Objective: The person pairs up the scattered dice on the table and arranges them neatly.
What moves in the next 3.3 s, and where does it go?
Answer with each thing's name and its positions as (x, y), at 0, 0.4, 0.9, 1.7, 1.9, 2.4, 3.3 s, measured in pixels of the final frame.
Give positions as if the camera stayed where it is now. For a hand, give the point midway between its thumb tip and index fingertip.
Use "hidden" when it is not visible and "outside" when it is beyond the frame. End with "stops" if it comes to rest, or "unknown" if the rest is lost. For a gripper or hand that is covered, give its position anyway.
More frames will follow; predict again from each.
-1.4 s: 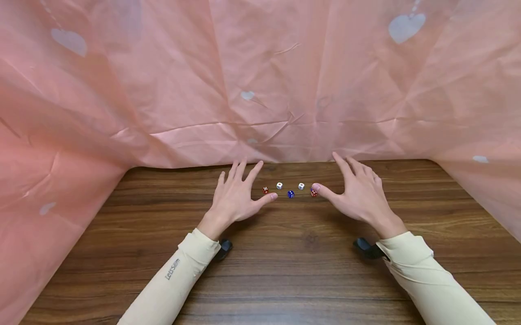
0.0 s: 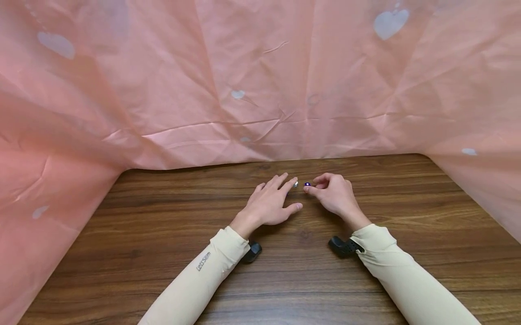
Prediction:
red die: (308, 190) (308, 190) (307, 190) (305, 197) (305, 200) (304, 207) (296, 225)
right hand: (314, 186) (312, 190) (313, 191) (310, 198) (311, 201) (309, 208) (301, 227)

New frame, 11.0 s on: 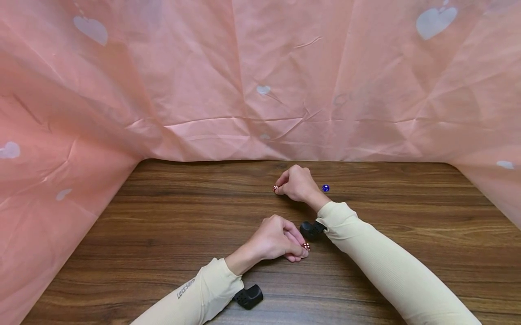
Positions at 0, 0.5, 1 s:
red die: (276, 189) (278, 183) (292, 173)
right hand: (280, 189) (283, 185) (297, 175)

